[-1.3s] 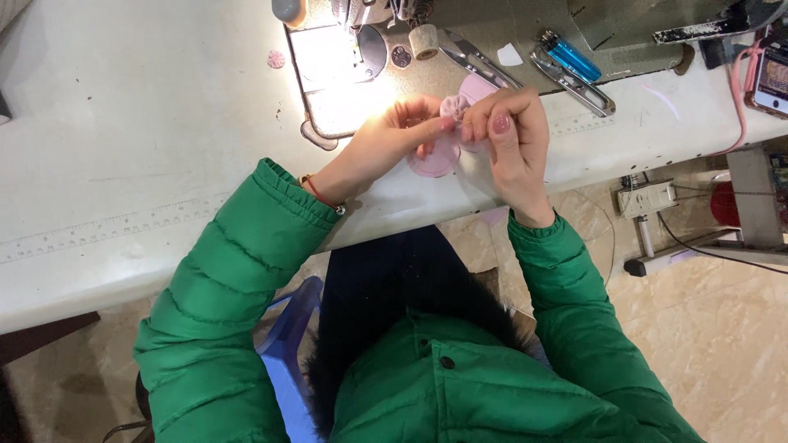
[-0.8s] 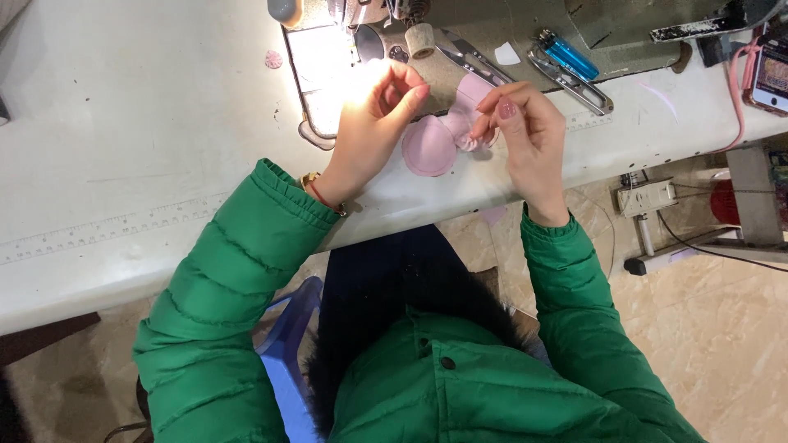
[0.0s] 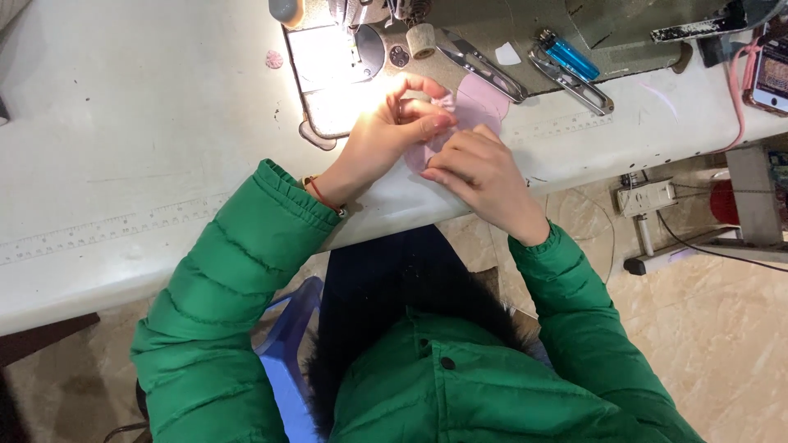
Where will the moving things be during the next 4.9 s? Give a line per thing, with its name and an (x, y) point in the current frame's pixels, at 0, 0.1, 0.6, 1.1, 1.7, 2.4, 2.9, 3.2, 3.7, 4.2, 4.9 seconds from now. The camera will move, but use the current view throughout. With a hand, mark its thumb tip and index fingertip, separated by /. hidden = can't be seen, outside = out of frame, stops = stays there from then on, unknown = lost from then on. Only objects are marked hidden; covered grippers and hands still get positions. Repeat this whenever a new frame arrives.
small gathered pink fabric flower: (443, 106) (437, 91) (438, 89) (441, 116) (436, 117) hidden hidden hidden hidden (443, 117) (443, 117)
silver thread snips: (571, 82) (571, 82) (560, 72) (476, 120) (460, 121) (561, 100) stops
left hand: (444, 118)/(444, 99) (440, 109)/(435, 91) (441, 113)/(432, 73) (432, 119)/(425, 90) (431, 124)/(422, 102) (446, 119)/(433, 93) (446, 121)/(435, 96) (444, 116)/(433, 91) (450, 126)/(440, 99) (459, 142)/(455, 114) (462, 159)/(469, 154)
right hand: (424, 173)/(433, 174) (428, 171)/(438, 174) (556, 80)/(571, 64) (470, 137)/(480, 117) (456, 132)/(477, 133) (495, 111)/(504, 92) outside/(494, 434) (610, 433)/(475, 403) (455, 115)/(456, 110) (464, 113)/(466, 113) (472, 113)/(461, 108)

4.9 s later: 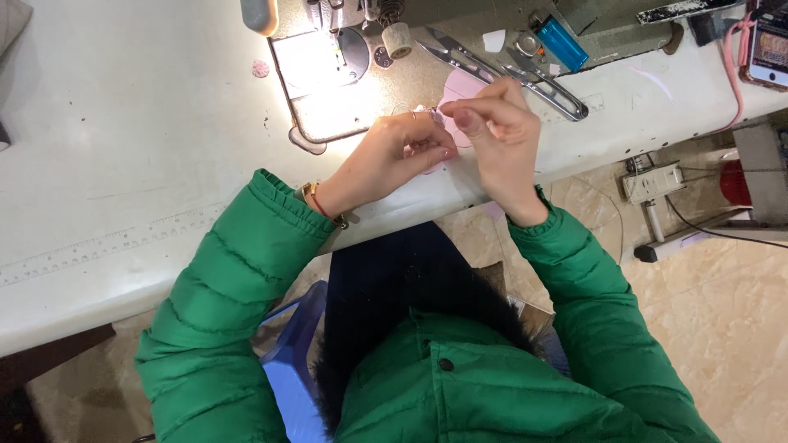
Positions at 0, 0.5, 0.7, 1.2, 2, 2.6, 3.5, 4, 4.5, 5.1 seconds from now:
sewing needle with thread: (436, 112) (451, 129) (450, 122) (449, 121) (444, 130) (425, 108) (450, 111) (436, 126) (465, 138) (595, 102)
left hand: (450, 155)/(456, 150) (450, 140)/(452, 142) (450, 137)/(449, 138) (445, 131)/(446, 133) (437, 126)/(439, 129) (418, 100)/(420, 112) (429, 108)/(439, 109) (420, 117)/(434, 122) (458, 136)/(472, 140) (350, 100)/(362, 104)
right hand: (454, 110)/(445, 105) (456, 119)/(457, 117) (455, 113)/(463, 119) (455, 110)/(469, 118) (445, 129)/(469, 140) (494, 110)/(534, 99) (487, 117)/(484, 111) (439, 153)/(430, 129) (454, 164)/(465, 84) (609, 92)/(601, 96)

